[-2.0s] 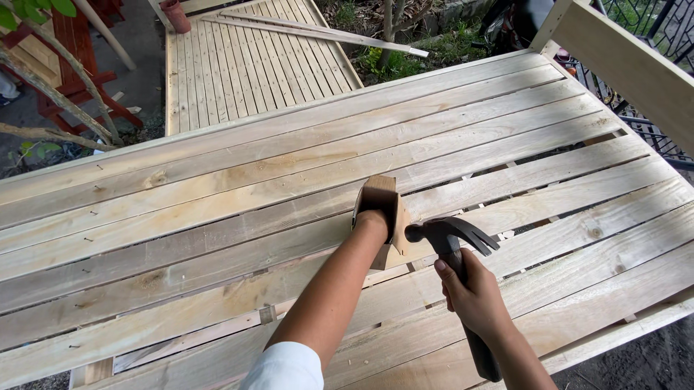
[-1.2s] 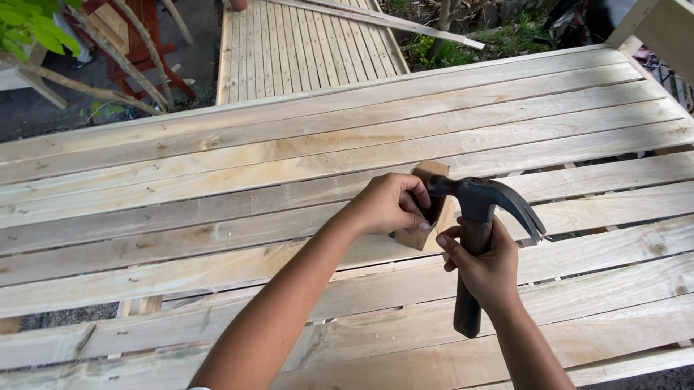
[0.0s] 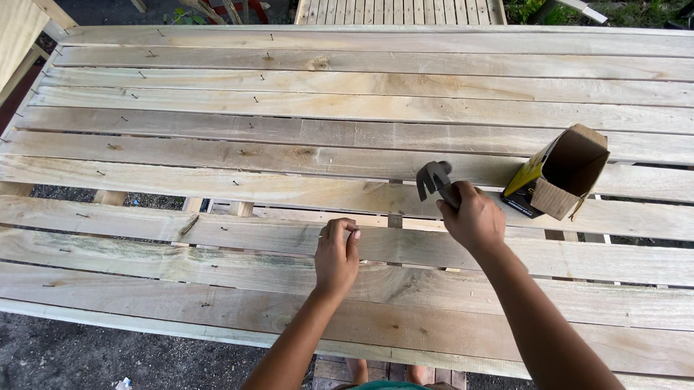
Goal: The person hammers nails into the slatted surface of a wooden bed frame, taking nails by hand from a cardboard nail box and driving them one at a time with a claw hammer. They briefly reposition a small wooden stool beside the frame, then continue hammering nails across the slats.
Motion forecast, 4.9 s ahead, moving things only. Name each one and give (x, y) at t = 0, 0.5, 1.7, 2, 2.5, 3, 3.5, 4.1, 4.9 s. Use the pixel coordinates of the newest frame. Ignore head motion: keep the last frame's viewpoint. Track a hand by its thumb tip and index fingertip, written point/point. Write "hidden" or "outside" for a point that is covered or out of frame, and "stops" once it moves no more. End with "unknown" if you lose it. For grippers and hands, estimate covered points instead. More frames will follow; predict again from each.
claw hammer with wooden handle: (447, 193) (469, 204) stops
small steel nail: (356, 229) hidden hidden hidden hidden hidden hidden hidden (394, 279)
left hand: (357, 230)/(352, 230) (374, 259)/(373, 255) (373, 260)/(372, 256) (375, 253)/(372, 248) (371, 258)/(370, 256) (372, 265)/(369, 260) (375, 258)/(373, 253) (375, 258)/(373, 251) (398, 278)/(393, 276)
right hand: (442, 205)/(454, 195) (410, 278)/(425, 242) (417, 267)/(421, 238) (418, 258)/(420, 237) (416, 262)/(419, 235) (415, 269)/(417, 238) (415, 259)/(418, 237) (415, 259)/(418, 235) (456, 212)/(477, 202)

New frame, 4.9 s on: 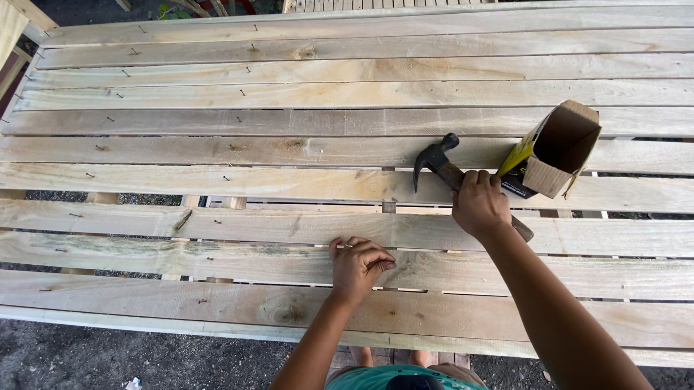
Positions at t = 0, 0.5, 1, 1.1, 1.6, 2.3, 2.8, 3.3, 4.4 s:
claw hammer with wooden handle: (461, 184) (481, 241) (461, 272) (461, 281) (453, 295) (509, 245) (674, 219) (640, 218) (442, 237)
left hand: (396, 263)/(391, 262) (392, 261)/(389, 265) (397, 271)/(394, 268) (398, 272)/(393, 268) (374, 259)/(383, 231) (381, 233)/(391, 207) (531, 161)/(539, 162) (520, 174)/(521, 171) (386, 221)/(385, 215)
right hand: (453, 194)/(473, 183) (466, 249)/(471, 255) (454, 286)/(462, 292) (454, 294)/(463, 300) (447, 307)/(448, 293) (494, 247)/(501, 252) (624, 219)/(609, 235) (594, 223)/(580, 240) (432, 240)/(439, 252)

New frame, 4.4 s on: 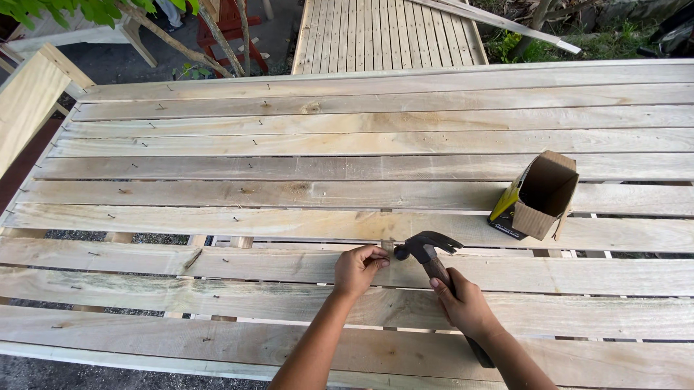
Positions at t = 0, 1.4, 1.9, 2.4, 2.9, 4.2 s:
claw hammer with wooden handle: (439, 276) (434, 272) (430, 279) (598, 239) (591, 249) (439, 250)
left hand: (387, 261)/(385, 254) (367, 251)/(360, 228) (359, 253)/(362, 231) (527, 194)/(539, 191) (509, 213)/(508, 211) (388, 224)/(385, 219)
right hand: (432, 280)/(439, 291) (426, 287)/(436, 279) (425, 289)/(439, 294) (587, 233)/(580, 253) (582, 251)/(570, 267) (431, 253)/(442, 260)

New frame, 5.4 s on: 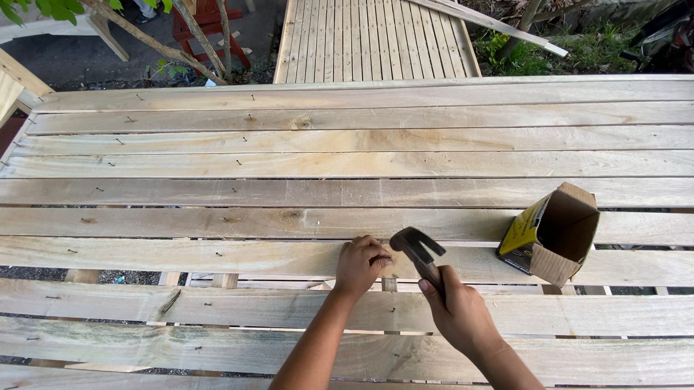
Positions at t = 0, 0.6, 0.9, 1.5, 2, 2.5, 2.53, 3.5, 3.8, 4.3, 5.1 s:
claw hammer with wooden handle: (429, 271) (420, 274) (518, 261) (628, 277) (606, 251) (457, 249) (451, 248) (458, 265) (448, 268) stops
small steel nail: hidden hidden hidden hidden hidden (383, 209) (378, 210) (389, 220) (391, 224) stops
left hand: (391, 260)/(386, 259) (357, 248)/(362, 233) (428, 223)/(431, 214) (507, 227)/(508, 229) (537, 229)/(538, 228) (377, 204)/(377, 200) (372, 206)/(372, 203) (391, 225)/(387, 223) (390, 230)/(388, 223) (387, 227)/(382, 224) (387, 233)/(382, 231)
right hand: (423, 282)/(435, 285) (416, 285)/(431, 288) (506, 266)/(510, 272) (618, 280)/(605, 297) (602, 251)/(580, 256) (449, 254)/(453, 266) (444, 253)/(449, 263) (449, 269)/(458, 277) (441, 279)/(453, 283) stops

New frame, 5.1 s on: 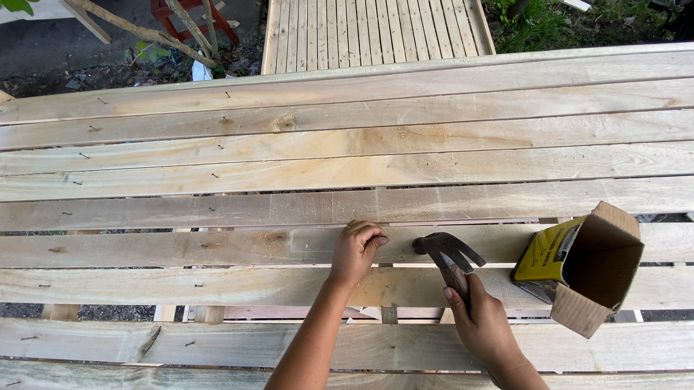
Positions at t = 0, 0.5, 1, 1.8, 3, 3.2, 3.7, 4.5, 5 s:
claw hammer with wooden handle: (455, 280) (447, 274) (443, 268) (551, 259) (601, 268) (589, 262) (440, 226) (438, 241) (427, 233)
small steel nail: hidden hidden hidden hidden hidden hidden (351, 197) (380, 201) (383, 203)
left hand: (388, 238)/(382, 236) (390, 246)/(387, 241) (361, 237)/(369, 220) (487, 229)/(498, 228) (566, 250)/(565, 244) (539, 233)/(536, 226) (349, 194)/(346, 190) (381, 204)/(378, 201) (382, 210)/(373, 180)
right hand: (447, 289)/(459, 291) (440, 286)/(455, 293) (429, 277)/(437, 268) (537, 262)/(533, 274) (572, 279)/(577, 274) (559, 270)/(567, 262) (424, 233)/(432, 233) (425, 247)/(437, 246) (417, 246)/(430, 241)

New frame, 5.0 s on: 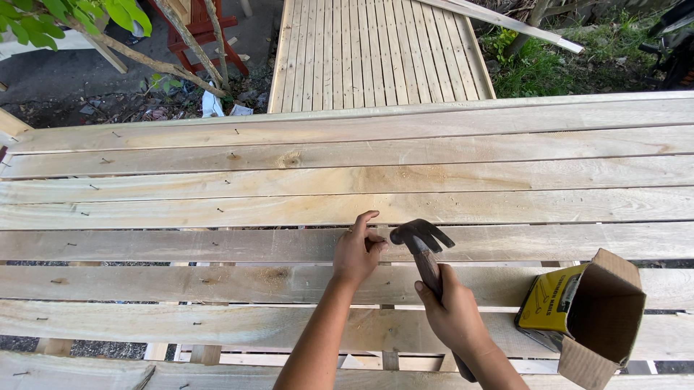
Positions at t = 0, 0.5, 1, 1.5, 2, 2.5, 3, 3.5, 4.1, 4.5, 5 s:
claw hammer with wooden handle: (429, 271) (425, 252) (416, 256) (623, 321) (651, 352) (604, 317) (435, 240) stops
small steel nail: hidden hidden hidden hidden hidden hidden (357, 213) (385, 210) (384, 211) stops
left hand: (385, 245)/(376, 215) (374, 243)/(367, 208) (356, 231)/(358, 206) (548, 283)/(567, 288) (531, 290)/(533, 287) (534, 289)/(542, 280) (356, 212)/(356, 210) (382, 209)/(383, 207) (380, 212)/(381, 211) (381, 211)/(381, 201) (383, 214)/(378, 198)
right hand: (420, 284)/(433, 279) (415, 269)/(434, 263) (409, 270)/(426, 270) (596, 316)/(597, 327) (625, 350)/(620, 360) (579, 317)/(575, 323) (419, 239)/(425, 245) (422, 245)/(432, 249) stops

